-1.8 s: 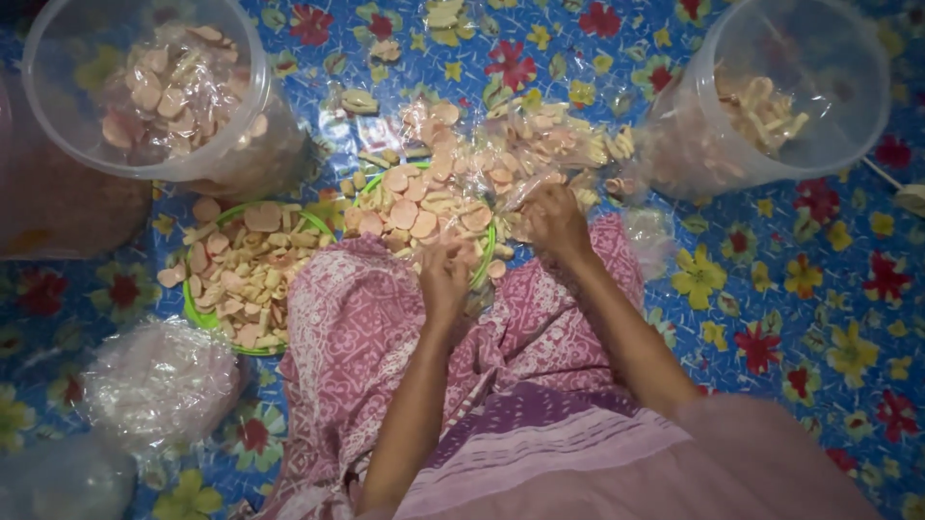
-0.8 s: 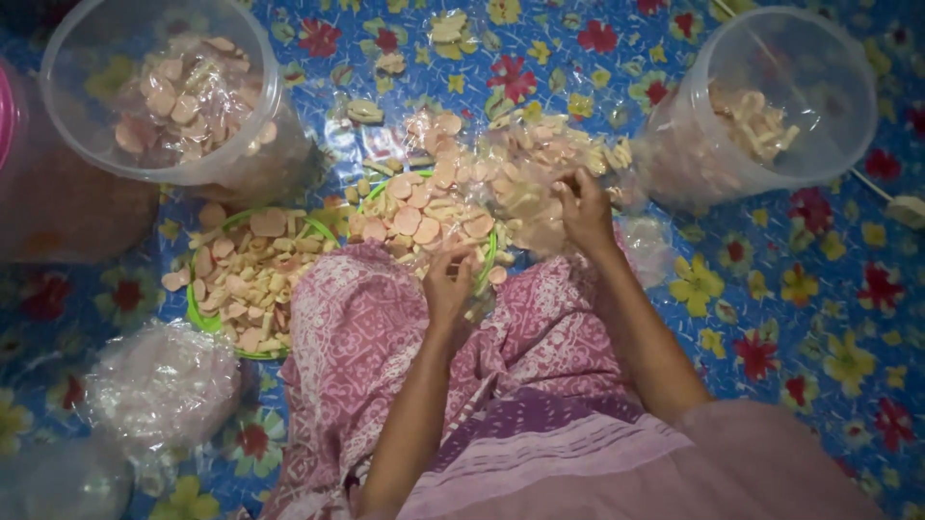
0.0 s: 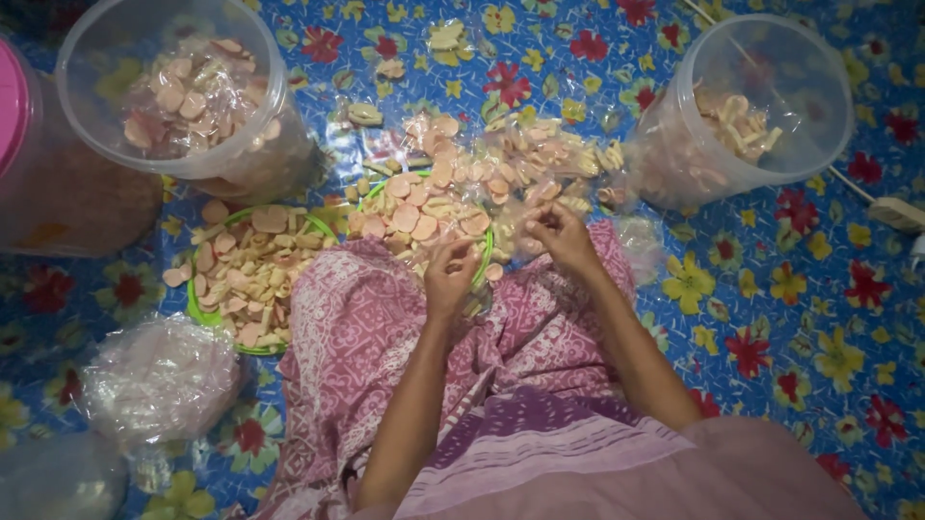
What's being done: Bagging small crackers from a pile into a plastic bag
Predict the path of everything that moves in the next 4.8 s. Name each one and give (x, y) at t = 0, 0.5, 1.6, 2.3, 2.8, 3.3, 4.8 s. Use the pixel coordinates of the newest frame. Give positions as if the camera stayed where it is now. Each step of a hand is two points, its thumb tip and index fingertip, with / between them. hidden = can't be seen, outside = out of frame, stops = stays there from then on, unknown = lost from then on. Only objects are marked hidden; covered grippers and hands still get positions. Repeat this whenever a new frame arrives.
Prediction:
small clear bag of crackers: (517, 228) (497, 243) (491, 228) (491, 268) (493, 273) (490, 265) (741, 113)
left hand: (480, 253)/(471, 239) (499, 269)/(488, 240) (474, 268)/(470, 239) (495, 259)/(494, 253) (492, 265)/(491, 263) (484, 259)/(480, 267) (468, 246)/(476, 250)
right hand: (526, 224)/(532, 215) (508, 239)/(514, 224) (513, 223)/(513, 213) (505, 259)/(499, 253) (507, 267)/(509, 260) (511, 264)/(515, 261) (763, 135)/(757, 113)

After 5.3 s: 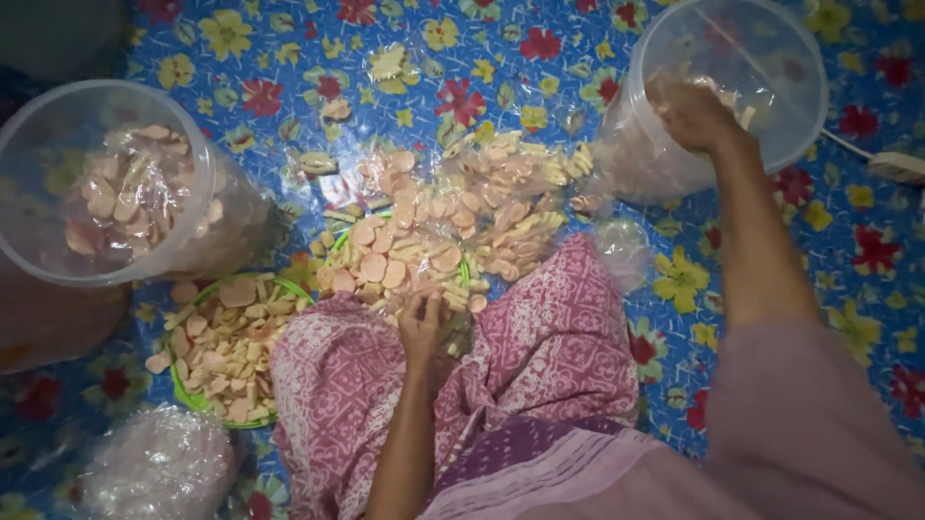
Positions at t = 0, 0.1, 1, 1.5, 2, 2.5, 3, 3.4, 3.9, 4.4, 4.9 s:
small clear bag of crackers: (708, 98) (713, 99) (697, 121) (697, 121) (697, 121) (697, 121) (697, 121) hidden hidden hidden hidden
small clear bag of crackers: hidden hidden (528, 239) (487, 286) (482, 323) (487, 321) (484, 310) (637, 150) (697, 112) stops
left hand: (435, 294)/(442, 292) (435, 293)/(443, 292) (423, 298)/(402, 287) (449, 313)/(442, 302) (473, 325)/(468, 316) (470, 324)/(463, 326) (490, 331)/(481, 317) (471, 311)/(472, 307) (470, 311)/(473, 310) (475, 322)/(475, 309) (473, 323)/(474, 312)
right hand: (658, 102)/(648, 92) (643, 120)/(639, 127) (546, 241)/(539, 233) (492, 305)/(487, 290) (481, 322)/(478, 317) (487, 316)/(491, 311) (495, 298)/(500, 293) (667, 156)/(668, 145) (601, 164)/(596, 145) (511, 220)/(505, 209) (519, 208)/(524, 203)

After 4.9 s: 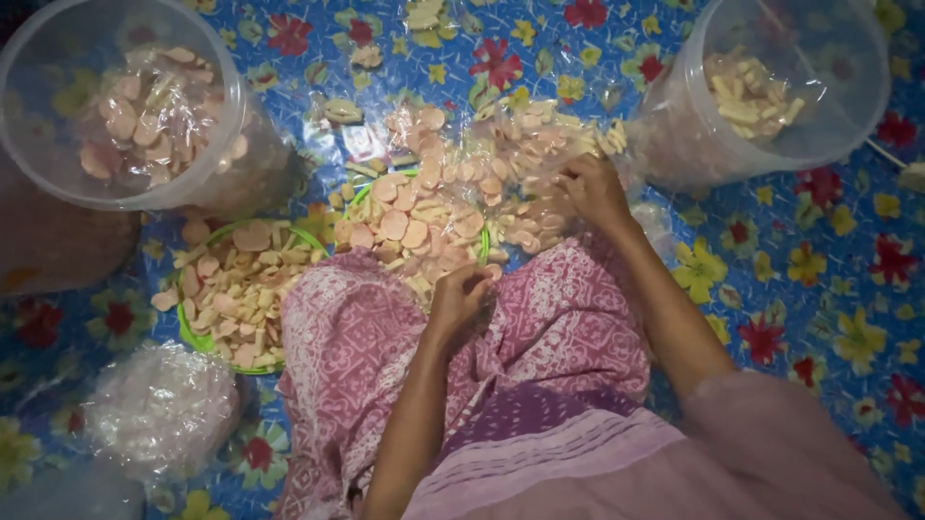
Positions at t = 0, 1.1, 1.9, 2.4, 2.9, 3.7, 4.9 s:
small clear bag of crackers: (546, 185) (524, 241) (505, 279) (498, 283) (493, 279) (772, 109) (755, 102)
left hand: (496, 290)/(497, 279) (474, 287)/(473, 274) (489, 268)/(484, 258) (479, 268)/(478, 277) (473, 263)/(481, 271) (456, 259)/(465, 255) (450, 263)/(451, 256)
right hand: (551, 179)/(556, 174) (534, 243)/(538, 219) (497, 266)/(496, 259) (496, 271)/(501, 266) (503, 267)/(508, 263) (801, 130)/(803, 109) (492, 276)/(494, 261)

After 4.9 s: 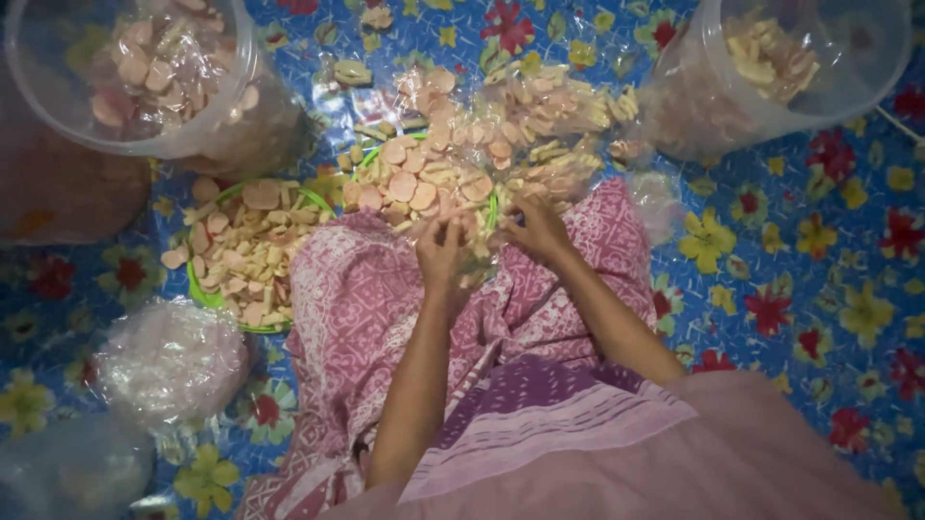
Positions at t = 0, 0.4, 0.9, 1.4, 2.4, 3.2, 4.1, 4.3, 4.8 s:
small clear bag of crackers: (484, 243) (485, 236) (489, 241) (488, 238) (786, 44) (769, 52) stops
small clear bag of crackers: hidden hidden hidden hidden hidden (557, 189) (546, 179) (548, 172) (520, 195)
left hand: (459, 220)/(460, 214) (494, 234)/(484, 213) (494, 231)/(494, 230) (477, 217)/(474, 228) (469, 229)/(479, 230) (486, 232)/(489, 220) (487, 233)/(492, 223) (488, 234)/(492, 223) (492, 223)/(483, 206)
right hand: (501, 235)/(502, 220) (499, 228)/(499, 221) (499, 232)/(502, 232) (498, 225)/(502, 225) (861, 54)/(900, 19) (595, 186)/(595, 169) (570, 178)/(576, 167) (577, 161)/(587, 150) (538, 204)/(547, 196)

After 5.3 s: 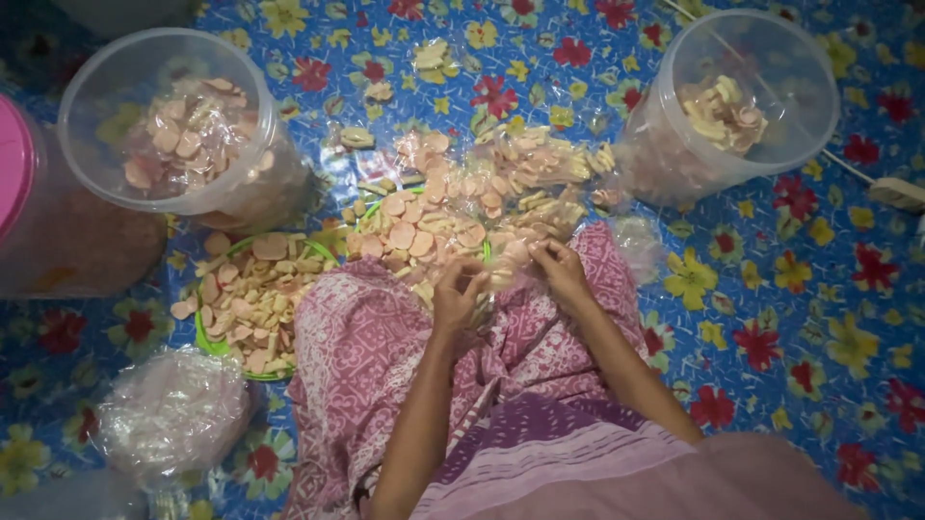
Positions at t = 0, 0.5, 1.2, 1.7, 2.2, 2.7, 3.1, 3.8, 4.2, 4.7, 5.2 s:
small clear bag of crackers: (506, 260) (500, 255) (493, 248) (490, 250) (484, 287) (481, 285) (481, 284) (735, 107) (721, 115) stops
small clear bag of crackers: hidden hidden hidden hidden hidden hidden hidden hidden (527, 223) (520, 226) (510, 233)
left hand: (490, 272)/(485, 266) (488, 274)/(472, 248) (456, 261)/(443, 247) (485, 272)/(459, 248) (490, 278)/(487, 271) (468, 269)/(470, 276) (465, 266)/(471, 275) (452, 252)/(457, 256) (449, 254)/(454, 249) (457, 257)/(462, 254) (472, 261)/(469, 256)
right hand: (532, 245)/(532, 248) (526, 236)/(527, 241) (531, 231)/(545, 207) (497, 250)/(500, 250) (489, 280)/(498, 275) (494, 283)/(501, 280) (494, 282)/(501, 281) (780, 104)/(778, 96) (664, 168)/(670, 158) (534, 234)/(541, 226) (523, 228)/(528, 225)

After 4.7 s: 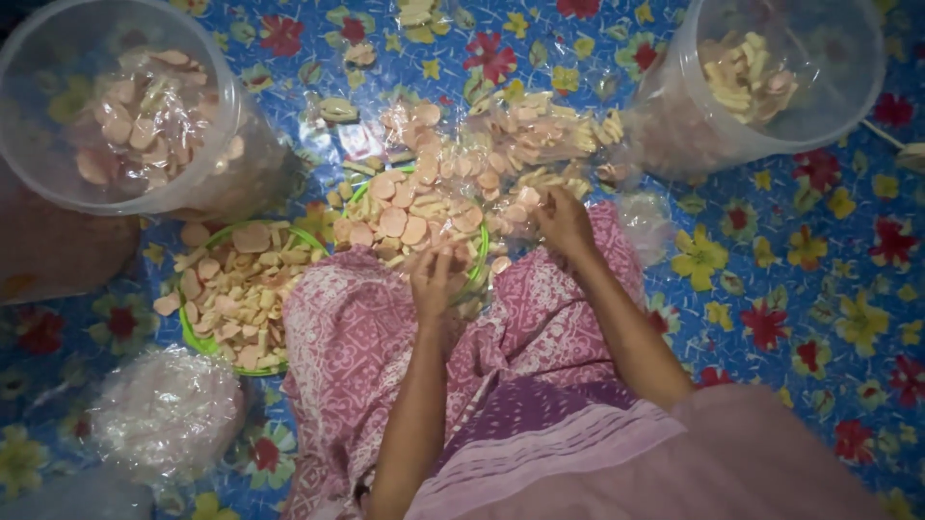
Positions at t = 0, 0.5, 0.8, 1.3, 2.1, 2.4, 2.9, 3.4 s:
small clear bag of crackers: (520, 209) (510, 222) (504, 240) (492, 279) (492, 289) (492, 284) (495, 278) (553, 208)
left hand: (453, 248)/(458, 243) (468, 253)/(466, 246) (486, 269)/(476, 252) (488, 280)/(488, 272) (493, 281)/(485, 283) (491, 277)/(480, 283) (485, 272)/(474, 280) (486, 262)/(483, 269)
right hand: (536, 217)/(543, 208) (524, 215)/(529, 211) (517, 241)/(526, 234) (495, 277)/(501, 239) (500, 275)/(504, 271) (505, 270)/(511, 269) (510, 264)/(516, 262) (577, 201)/(577, 198)

